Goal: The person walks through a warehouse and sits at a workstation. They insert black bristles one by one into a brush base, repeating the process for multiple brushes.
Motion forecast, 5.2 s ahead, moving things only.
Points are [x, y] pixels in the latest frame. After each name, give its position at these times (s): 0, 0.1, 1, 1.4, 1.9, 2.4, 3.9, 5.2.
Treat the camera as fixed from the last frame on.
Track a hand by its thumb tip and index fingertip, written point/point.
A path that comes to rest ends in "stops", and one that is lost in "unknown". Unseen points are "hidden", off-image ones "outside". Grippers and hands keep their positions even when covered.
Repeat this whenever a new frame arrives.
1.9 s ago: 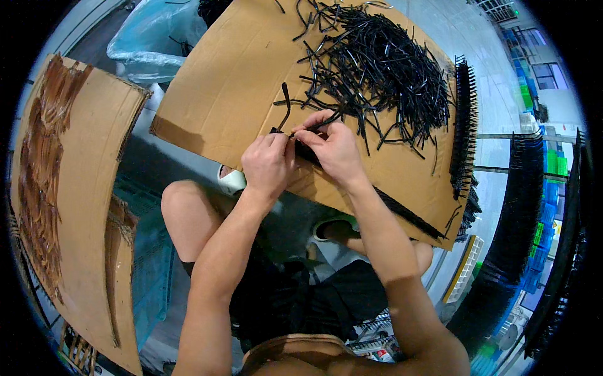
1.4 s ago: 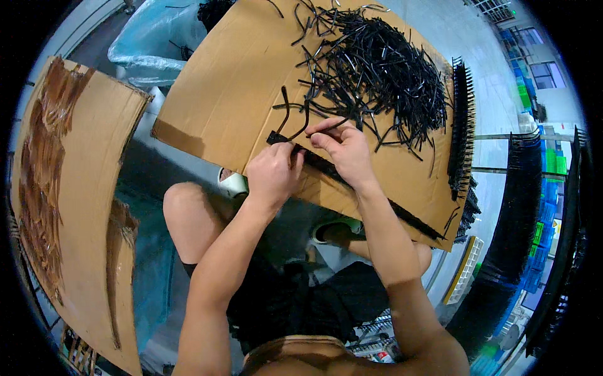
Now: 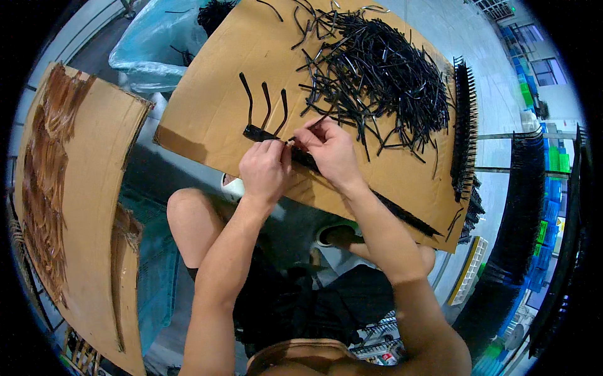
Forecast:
curved black bristle: [269, 105] [269, 105] [258, 106] [267, 105] [272, 101] [272, 98] [263, 94] [260, 94]
curved black bristle: [285, 110] [286, 111] [274, 112] [284, 112] [289, 108] [289, 106] [280, 100] [275, 99]
curved black bristle: [312, 125] [313, 125] [305, 121] [294, 125] [300, 121] [299, 116] [289, 110] [286, 110]
curved black bristle: hidden hidden hidden hidden [329, 116] [326, 128] [314, 115] [304, 114]
curved black bristle: hidden hidden hidden hidden hidden hidden [325, 109] [334, 129]
left hand: [288, 147]/[281, 149] [287, 147]/[282, 150] [283, 148]/[280, 145] [289, 147]/[283, 145] [302, 148]/[296, 144] [303, 148]/[296, 144] [295, 143]/[288, 141] [304, 152]/[300, 150]
right hand: [300, 131]/[300, 132] [299, 131]/[299, 132] [288, 136]/[293, 134] [333, 121]/[341, 116] [329, 134]/[326, 129] [325, 119]/[325, 121] [306, 122]/[310, 115] [313, 138]/[315, 137]

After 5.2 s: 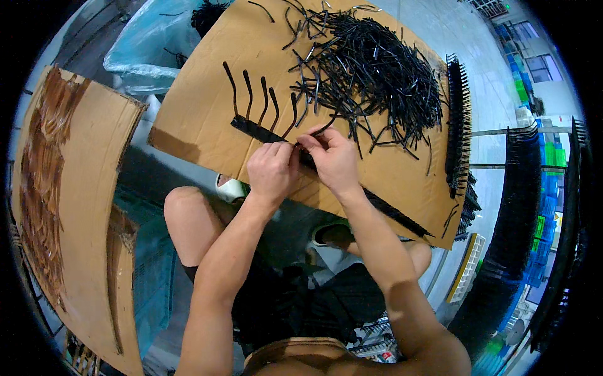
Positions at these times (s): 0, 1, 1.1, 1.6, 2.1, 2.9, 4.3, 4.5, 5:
long black brush base: [330, 174] [312, 163] [313, 161] [316, 165] [309, 166] [314, 165] [303, 161] stops
curved black bristle: [234, 87] [207, 74] [208, 74] [212, 78] [209, 78] [209, 80] [193, 83] stops
curved black bristle: [251, 94] [222, 79] [223, 80] [227, 81] [224, 82] [223, 84] [203, 79] stops
curved black bristle: [266, 99] [235, 85] [236, 85] [241, 87] [239, 87] [236, 90] [214, 82] stops
curved black bristle: [277, 109] [246, 93] [247, 94] [252, 95] [249, 95] [248, 97] [225, 88] stops
curved black bristle: [295, 113] [263, 97] [264, 98] [269, 100] [266, 100] [265, 101] [241, 92] stops
curved black bristle: [325, 127] [277, 109] [278, 109] [284, 111] [281, 110] [280, 112] [255, 101] stops
curved black bristle: hidden hidden hidden [319, 117] [310, 118] [295, 119] [270, 106] stops
curved black bristle: hidden hidden hidden hidden hidden [321, 125] [284, 115] stops
left hand: [296, 151]/[291, 148] [279, 143]/[272, 140] [282, 143]/[274, 138] [286, 143]/[279, 141] [287, 144]/[280, 145] [290, 151]/[284, 147] stops
right hand: [304, 136]/[306, 135] [306, 104]/[309, 101] [303, 103]/[304, 103] [313, 120]/[314, 122] [299, 123]/[299, 117] [301, 134]/[300, 129] [302, 133]/[301, 130] stops

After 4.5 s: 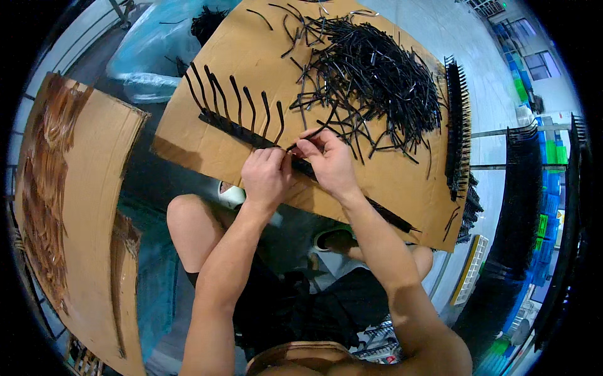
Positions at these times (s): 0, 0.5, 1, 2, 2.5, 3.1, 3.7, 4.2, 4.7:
curved black bristle: [318, 131] [319, 133] [292, 135] [295, 135] [295, 132] [293, 133] stops
curved black bristle: hidden hidden hidden [348, 149] [332, 138] [329, 139] [327, 139] [304, 136] [303, 138]
curved black bristle: hidden hidden hidden hidden [334, 145] [335, 146] [328, 150] [349, 146] [342, 152]
left hand: [288, 156]/[283, 157] [288, 156]/[283, 157] [281, 158]/[276, 154] [295, 163]/[288, 158] [296, 162]/[292, 165] [295, 162]/[291, 164] [294, 163]/[290, 164] [307, 172]/[301, 166] [307, 171]/[302, 171]
right hand: [301, 141]/[300, 140] [302, 143]/[300, 142] [291, 152]/[291, 142] [347, 158]/[351, 156] [311, 152]/[311, 148] [310, 156]/[310, 150] [308, 158]/[308, 152] [324, 159]/[325, 152] [318, 166]/[320, 160]

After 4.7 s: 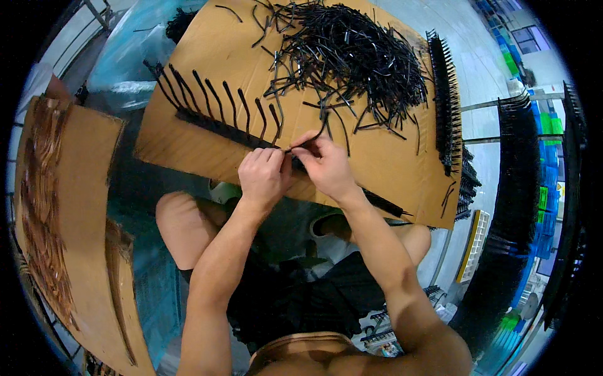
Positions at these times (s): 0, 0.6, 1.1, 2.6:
long black brush base: [292, 160] [286, 157] [285, 156] [275, 153]
curved black bristle: [164, 90] [141, 83] stops
curved black bristle: [171, 86] [150, 84] stops
curved black bristle: [181, 86] [157, 84] stops
curved black bristle: [190, 93] [167, 90] stops
curved black bristle: [205, 93] [180, 90] stops
curved black bristle: [219, 101] [190, 96] stops
curved black bristle: [233, 104] [203, 98] stops
curved black bristle: [248, 111] [215, 103] stops
curved black bristle: [264, 118] [231, 110] stops
curved black bristle: [278, 123] [243, 114] stops
curved black bristle: [319, 133] [264, 122] [268, 119] [265, 117]
curved black bristle: hidden [345, 127] [326, 119] [283, 122]
left hand: [286, 156]/[281, 157] [273, 148]/[264, 146] [276, 147]/[269, 145] [275, 151]/[270, 151]
right hand: [295, 150]/[297, 144] [344, 136]/[350, 131] [320, 130]/[323, 129] [284, 142]/[285, 135]

